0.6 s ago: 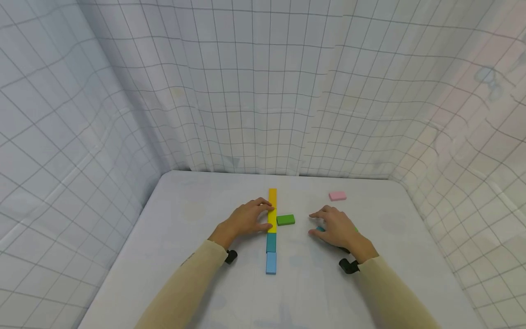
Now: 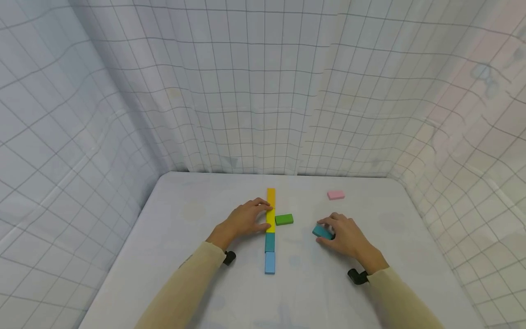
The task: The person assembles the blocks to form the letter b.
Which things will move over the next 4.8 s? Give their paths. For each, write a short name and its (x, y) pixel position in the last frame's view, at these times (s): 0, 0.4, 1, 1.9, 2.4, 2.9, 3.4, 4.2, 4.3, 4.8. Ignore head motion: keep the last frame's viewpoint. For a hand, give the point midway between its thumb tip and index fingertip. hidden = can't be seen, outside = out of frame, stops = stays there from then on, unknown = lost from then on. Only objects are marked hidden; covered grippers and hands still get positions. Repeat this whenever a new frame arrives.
teal block: (323, 232) (322, 232) (322, 232) (315, 225) (309, 222) (305, 219) stops
right hand: (309, 231) (311, 232) (310, 232) (303, 225) (296, 221) (293, 219) stops

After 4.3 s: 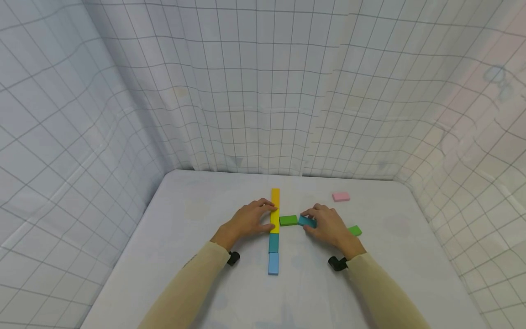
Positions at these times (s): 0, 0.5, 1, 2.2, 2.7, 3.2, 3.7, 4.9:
pink block: (341, 196) (341, 196) (341, 196) (340, 198) (340, 203) (340, 204) (341, 206) (337, 216)
right hand: (295, 222) (296, 221) (304, 218) (329, 200) (328, 205) (328, 205) (329, 207) (324, 215)

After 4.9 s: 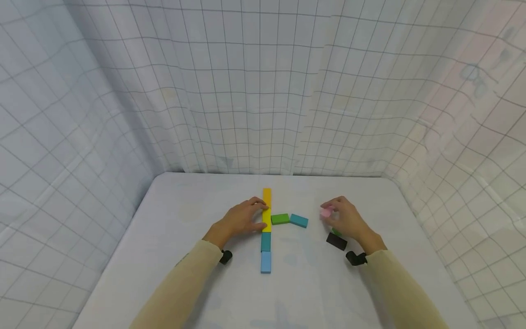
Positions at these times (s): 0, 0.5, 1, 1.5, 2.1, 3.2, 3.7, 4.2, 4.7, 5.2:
pink block: (327, 213) (320, 221) (315, 229) (311, 236) stops
right hand: (315, 213) (308, 222) (304, 232) (300, 240) (301, 242) (300, 242) (300, 242) (300, 242) (304, 240) (321, 239)

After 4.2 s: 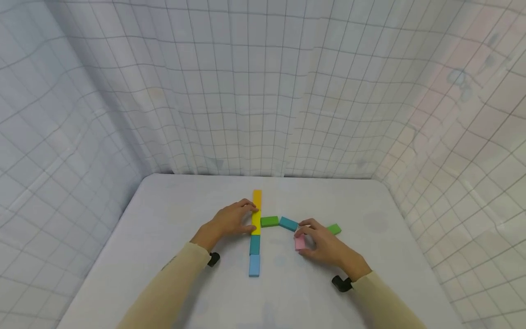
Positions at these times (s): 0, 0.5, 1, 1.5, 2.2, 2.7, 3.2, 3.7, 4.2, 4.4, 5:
black block: (325, 244) (325, 244) (325, 244) (322, 246) (319, 247) (318, 247) (319, 245) (315, 243) (301, 247) (295, 249) (279, 260)
right hand: (289, 245) (293, 242) (310, 242) (309, 246) (309, 248) (308, 247) (307, 247) (303, 245) (288, 250) (281, 253) (265, 264)

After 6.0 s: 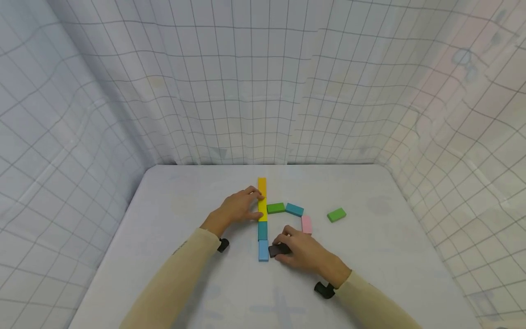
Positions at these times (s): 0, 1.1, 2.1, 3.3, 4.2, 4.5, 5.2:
right hand: (267, 251) (266, 254) (269, 251) (320, 215) (325, 217) stops

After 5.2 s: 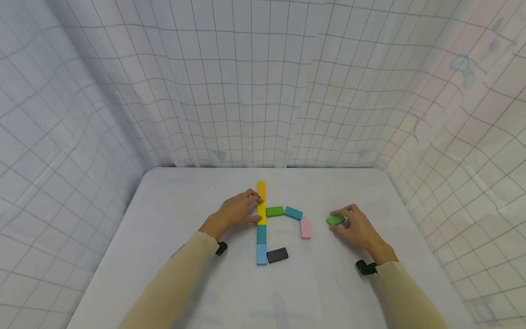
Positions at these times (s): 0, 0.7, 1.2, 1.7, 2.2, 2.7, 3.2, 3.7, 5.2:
green block: (335, 219) (334, 220) (330, 222) (323, 226) (317, 230) (311, 234) (303, 241) (301, 244) (297, 245)
right hand: (323, 221) (321, 221) (318, 224) (310, 228) (303, 232) (298, 238) (290, 246) (287, 249) (286, 242)

